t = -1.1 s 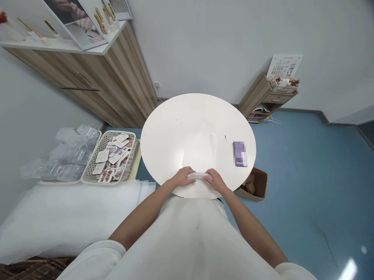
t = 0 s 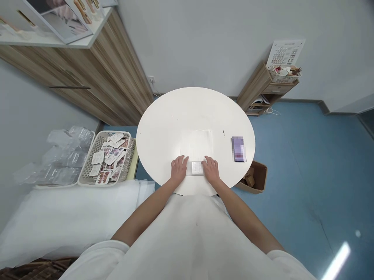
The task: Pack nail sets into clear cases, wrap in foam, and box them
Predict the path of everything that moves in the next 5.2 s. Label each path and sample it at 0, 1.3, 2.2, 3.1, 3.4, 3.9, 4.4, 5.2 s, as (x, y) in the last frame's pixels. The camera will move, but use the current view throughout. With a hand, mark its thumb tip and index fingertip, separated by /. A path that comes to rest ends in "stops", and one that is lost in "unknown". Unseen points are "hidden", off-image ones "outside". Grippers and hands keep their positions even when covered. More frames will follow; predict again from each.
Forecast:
white foam wrapping sheet: (196, 153) (197, 158) (196, 158) (196, 160) (194, 159) (192, 160) (188, 162) (192, 164)
left hand: (184, 167)/(188, 160) (188, 169)/(185, 173) (182, 168)/(180, 164) (196, 178)/(201, 168) (196, 177)/(201, 168) (195, 181)/(200, 171) (187, 178)/(176, 172) (196, 176)/(196, 175)
right hand: (208, 168)/(202, 164) (205, 167)/(207, 170) (210, 165)/(212, 160) (210, 167)/(212, 168) (205, 167)/(205, 167) (202, 170)/(202, 161) (199, 175)/(198, 164) (196, 180)/(194, 171)

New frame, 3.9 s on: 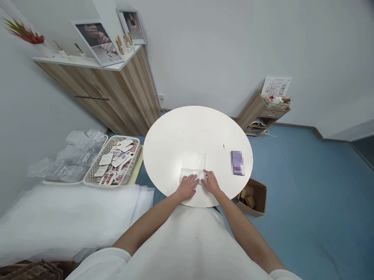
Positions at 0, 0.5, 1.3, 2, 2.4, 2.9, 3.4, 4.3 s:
white foam wrapping sheet: (193, 169) (189, 171) (193, 173) (194, 173) (194, 174) (196, 180) (196, 177) (197, 176)
left hand: (195, 190)/(200, 181) (187, 187)/(176, 181) (196, 185)/(195, 185) (193, 190)/(197, 180) (193, 190)/(196, 179) (192, 187)/(193, 181) (191, 180)/(191, 177) (193, 185)/(191, 179)
right hand: (202, 180)/(202, 171) (199, 185)/(198, 173) (196, 189)/(194, 180) (198, 190)/(197, 176) (197, 195)/(194, 181) (201, 182)/(201, 186) (202, 176)/(204, 172) (200, 188)/(201, 177)

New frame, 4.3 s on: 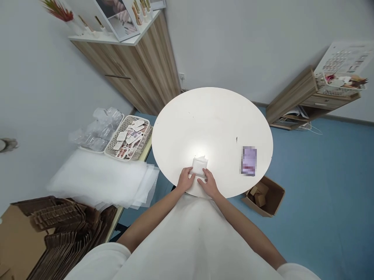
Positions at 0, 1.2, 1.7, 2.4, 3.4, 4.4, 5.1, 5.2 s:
white foam wrapping sheet: (199, 166) (162, 136) stops
brown cardboard mailer box: (18, 243) (18, 243) (18, 243) (18, 243) (38, 231) (63, 217) (141, 173) (152, 168)
left hand: (193, 174)/(193, 168) (157, 145)/(158, 138) (158, 155)/(157, 148) (125, 199)/(125, 191) outside outside (92, 217)/(71, 207) (107, 206)/(88, 194)
right hand: (199, 179)/(203, 168) (160, 144)/(166, 135) (164, 153)/(170, 144) (131, 191)/(130, 184) outside/(6, 236) (62, 224)/(56, 214) (152, 178)/(156, 165) (166, 175)/(168, 164)

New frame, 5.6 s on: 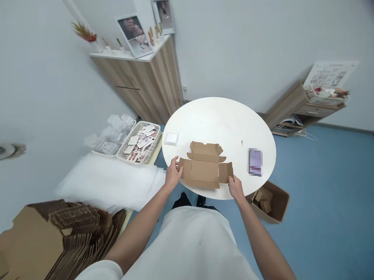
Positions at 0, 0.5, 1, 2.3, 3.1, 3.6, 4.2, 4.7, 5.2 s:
brown cardboard mailer box: (205, 166) (208, 160) (208, 159) (205, 162) (203, 163) (201, 163) (198, 163) (200, 164) (203, 166)
left hand: (181, 168)/(178, 157) (189, 162)/(187, 155) (198, 181)/(200, 168) (196, 178)/(203, 160) (188, 167)/(188, 162) (185, 167)/(187, 163) (187, 183)/(190, 159) (189, 183)/(191, 159) (192, 186)/(194, 162)
right hand: (229, 177)/(226, 180) (227, 177)/(227, 172) (228, 164)/(234, 159) (206, 180)/(211, 161) (202, 182)/(209, 162) (199, 186)/(206, 164) (199, 186)/(205, 163) (213, 174)/(214, 171) (214, 179)/(215, 177)

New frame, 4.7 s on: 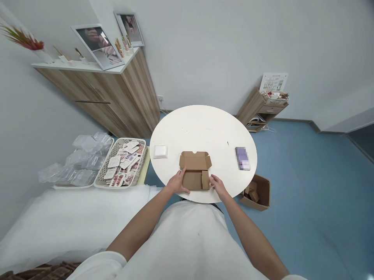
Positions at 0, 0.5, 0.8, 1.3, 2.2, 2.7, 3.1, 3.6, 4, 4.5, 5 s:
white foam wrapping sheet: (161, 152) (161, 152) (161, 152) (161, 152) (161, 152) (160, 152) (165, 157) (202, 158) (209, 165) stops
brown cardboard mailer box: (195, 171) (198, 173) (200, 172) (207, 160) (210, 156) (210, 156) (210, 156) (210, 156) (210, 156) (212, 160) (210, 160)
left hand: (189, 194)/(186, 169) (193, 196)/(189, 171) (196, 192)/(186, 170) (203, 177)/(200, 167) (181, 173)/(175, 164) (157, 155)/(153, 150) (161, 161)/(160, 157) (196, 162)/(195, 156) (205, 172)/(204, 163) (203, 165)/(201, 160) (194, 146)/(198, 152)
right hand: (211, 178)/(210, 175) (212, 183)/(212, 180) (210, 182)/(213, 179) (218, 175)/(219, 169) (195, 179)/(194, 171) (165, 157)/(168, 151) (170, 162)/(171, 157) (207, 166)/(207, 160) (213, 174)/(212, 168) (223, 165)/(222, 161) (230, 146)/(219, 153)

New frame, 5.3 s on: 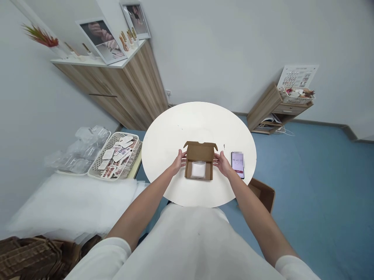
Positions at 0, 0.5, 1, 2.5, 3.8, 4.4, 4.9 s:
brown cardboard mailer box: (199, 162) (199, 172) (198, 174) (198, 170) (191, 184) (235, 193) (300, 210)
left hand: (180, 150)/(189, 152) (189, 170)/(190, 167) (189, 181)/(185, 170) (188, 170)/(187, 164) (183, 188)/(177, 177) (229, 195)/(224, 179) (296, 215)/(286, 195)
right hand: (222, 152)/(210, 154) (215, 174)/(211, 170) (211, 184)/(211, 175) (214, 168)/(211, 164) (200, 191)/(207, 184) (244, 201)/(250, 195) (303, 224)/(317, 225)

